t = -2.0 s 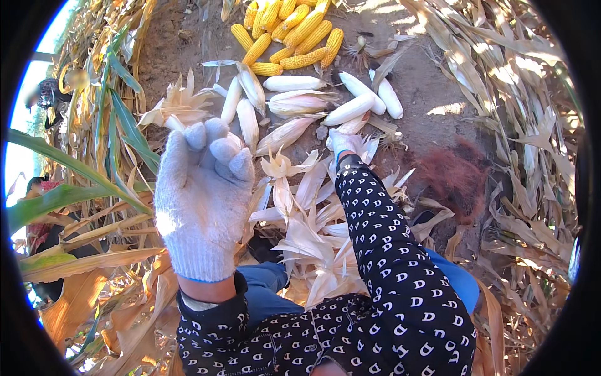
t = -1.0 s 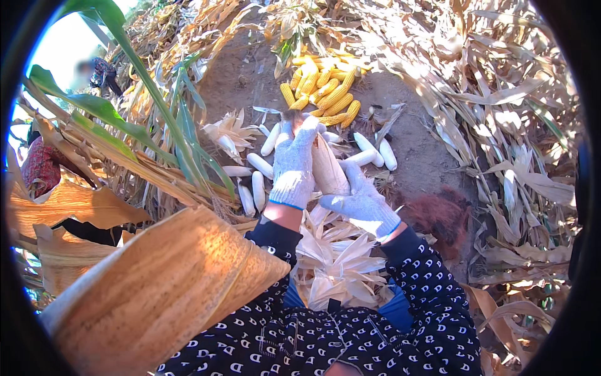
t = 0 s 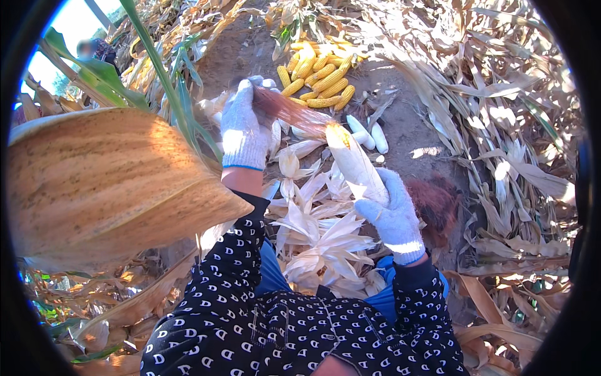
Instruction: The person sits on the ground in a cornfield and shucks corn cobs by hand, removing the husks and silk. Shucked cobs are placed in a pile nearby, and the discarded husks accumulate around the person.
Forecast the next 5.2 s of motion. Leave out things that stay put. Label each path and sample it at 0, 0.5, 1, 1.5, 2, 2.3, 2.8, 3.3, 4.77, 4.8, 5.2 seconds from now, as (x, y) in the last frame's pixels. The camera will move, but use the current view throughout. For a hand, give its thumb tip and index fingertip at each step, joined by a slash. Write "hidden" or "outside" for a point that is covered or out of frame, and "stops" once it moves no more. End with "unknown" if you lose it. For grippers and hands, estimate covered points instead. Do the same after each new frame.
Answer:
yellow corn cob, initially in white husk: (355, 164) (491, 156) (525, 204) (526, 208) (532, 226) (531, 228) (521, 198) (403, 156) (355, 151) (352, 150) (369, 150)
tuft of reddish-brown corn silk: (280, 107) (306, 108) (454, 174) (469, 188) (463, 203) hidden hidden hidden hidden hidden hidden
left hand: (242, 83)/(254, 80) (314, 120)/(314, 121) (452, 200)/(450, 187) (464, 191)/(468, 185) (455, 198)/(459, 197) (460, 197)/(465, 197) (464, 170)/(457, 168) (398, 112)/(404, 117) (337, 142)/(339, 133) (334, 141)/(338, 133) (346, 141)/(348, 134)
right hand: (359, 202)/(370, 173) (486, 180)/(485, 169) (526, 210)/(522, 201) (530, 218)/(524, 206) (536, 236)/(533, 223) (535, 237)/(531, 224) (521, 209)/(516, 200) (387, 188)/(417, 160) (350, 188)/(356, 169) (350, 187)/(353, 170) (362, 172)/(362, 160)

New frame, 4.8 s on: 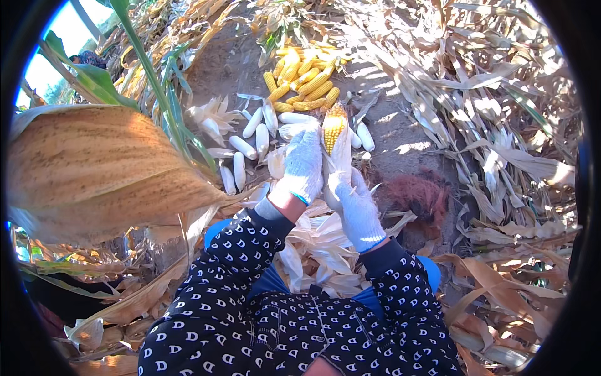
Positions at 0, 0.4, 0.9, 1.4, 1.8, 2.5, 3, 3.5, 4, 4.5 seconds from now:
yellow corn cob, initially in white husk: (336, 146) (351, 144) (364, 143) (380, 144) (412, 146) (348, 154) (352, 157) (348, 153) (371, 149) (373, 154)
bunch of white corn husks: hidden (335, 157) (342, 173) (357, 176) (384, 171) (353, 203) (347, 207) (319, 139) (327, 144) (336, 150)
left hand: (319, 139)/(322, 131) (329, 136)/(331, 130) (328, 132)/(337, 134) (355, 145)/(361, 158) (372, 173)/(372, 184) (351, 133)/(360, 132) (337, 137)/(341, 131) (323, 145)/(322, 138) (318, 137)/(324, 132) (359, 158)/(358, 141)
right hand: (334, 179)/(337, 164) (345, 164)/(346, 154) (364, 155)/(346, 145) (378, 151)/(360, 139) (431, 138)/(408, 130) (351, 167)/(345, 156) (344, 174)/(343, 159) (338, 171)/(355, 146) (349, 159)/(357, 143) (347, 168)/(358, 148)

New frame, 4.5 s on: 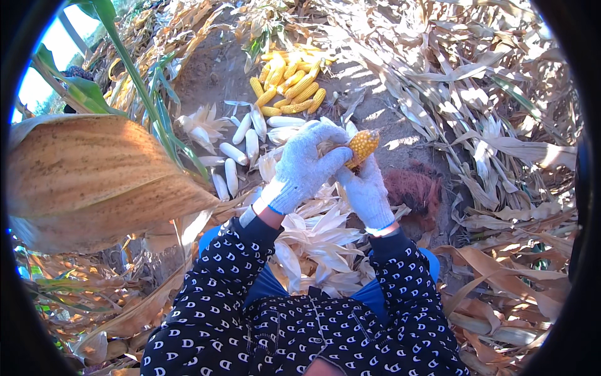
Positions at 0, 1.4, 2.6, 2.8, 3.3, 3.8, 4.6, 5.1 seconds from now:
yellow corn cob, initially in white husk: (358, 149) (365, 155) (407, 137) (369, 134) (303, 154) (305, 154) (334, 170) (295, 156)
bunch of white corn husks: (321, 149) (333, 155) (333, 157) (345, 206) (325, 226) (315, 233) (313, 242) (310, 237)
left hand: (344, 155)/(342, 138) (334, 137)/(337, 138) (298, 128)/(299, 114) (318, 130)/(311, 110) (303, 122)/(301, 114) (310, 130)/(309, 118) (355, 180)/(350, 154) (313, 138)/(311, 121)
right hand: (334, 166)/(344, 145) (369, 147)/(356, 137) (399, 136)/(399, 128) (354, 156)/(375, 133) (303, 195)/(316, 161) (300, 203)/(304, 180) (301, 206)/(309, 180) (297, 200)/(302, 180)

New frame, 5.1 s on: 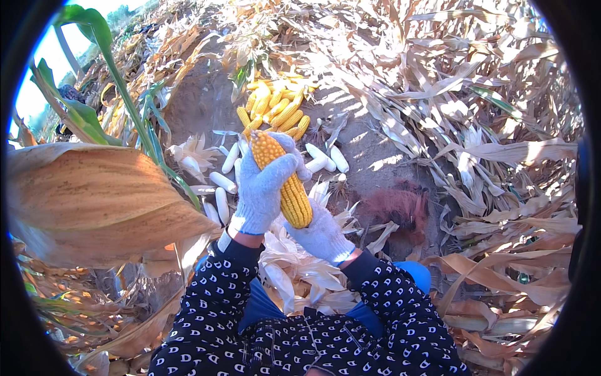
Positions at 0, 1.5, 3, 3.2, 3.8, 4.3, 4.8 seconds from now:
yellow corn cob, initially in white husk: (284, 182) (313, 181) (297, 99) stops
corn ear with tan-green husk and dark silk: hidden hidden (268, 182) (261, 186) (270, 197) (265, 198) (298, 155)
left hand: (300, 166)/(297, 150) (281, 141)/(304, 141) (190, 133)/(198, 131) (190, 133)/(200, 128) (193, 127)/(202, 124) (186, 140)/(198, 138) (256, 136)/(256, 131)
right hand: (288, 225)/(291, 206) (326, 203)/(317, 196) (279, 183)/(279, 185) (276, 182)/(277, 176) (280, 202)/(281, 190) (275, 213)/(285, 203) (325, 195)/(322, 164)

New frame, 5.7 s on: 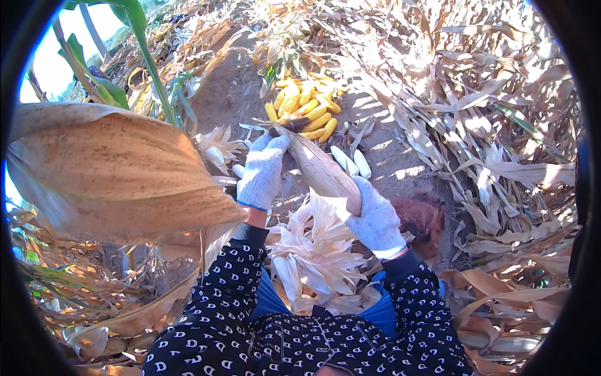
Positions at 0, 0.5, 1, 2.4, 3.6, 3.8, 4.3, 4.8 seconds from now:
corn ear with tan-green husk and dark silk: (323, 172) (321, 169) (322, 170) (321, 180) (325, 172) (321, 176) (378, 174) (393, 162)
left hand: (284, 145)/(286, 136) (294, 156)/(297, 146) (287, 151)/(291, 137) (281, 151)/(284, 141) (299, 151)/(304, 143) (305, 173)/(303, 158) (314, 153)/(325, 146) (332, 163)/(340, 161)
right hand: (350, 211)/(356, 181) (354, 215)/(360, 179) (345, 217)/(352, 181) (334, 229)/(343, 196) (326, 222)/(334, 193) (327, 213)/(352, 181) (348, 185)/(344, 173) (398, 156)/(386, 150)

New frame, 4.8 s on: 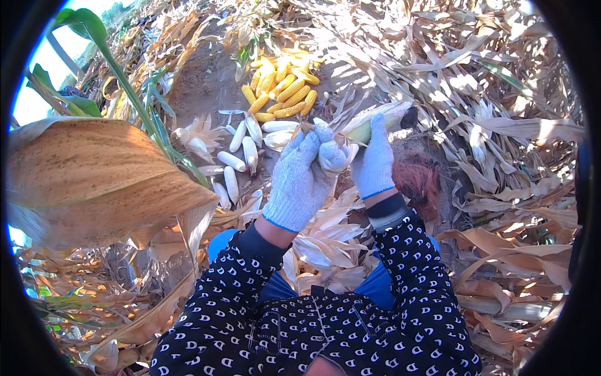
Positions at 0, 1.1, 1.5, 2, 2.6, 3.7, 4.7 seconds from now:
corn ear with tan-green husk and dark silk: (374, 123) (370, 120) (370, 130) (359, 149) (356, 150) (287, 163) (292, 182)
left hand: (307, 132)/(315, 129) (351, 181)/(344, 158) (357, 191)/(354, 171) (356, 207)/(348, 196) (357, 208)/(346, 205) (258, 121)/(266, 122) (295, 142)/(288, 132)
right hand: (380, 117)/(368, 113) (361, 128)/(362, 114) (369, 124)/(360, 115) (355, 138)/(343, 131) (352, 139)/(341, 133) (305, 202)/(313, 174) (294, 219)/(297, 204)

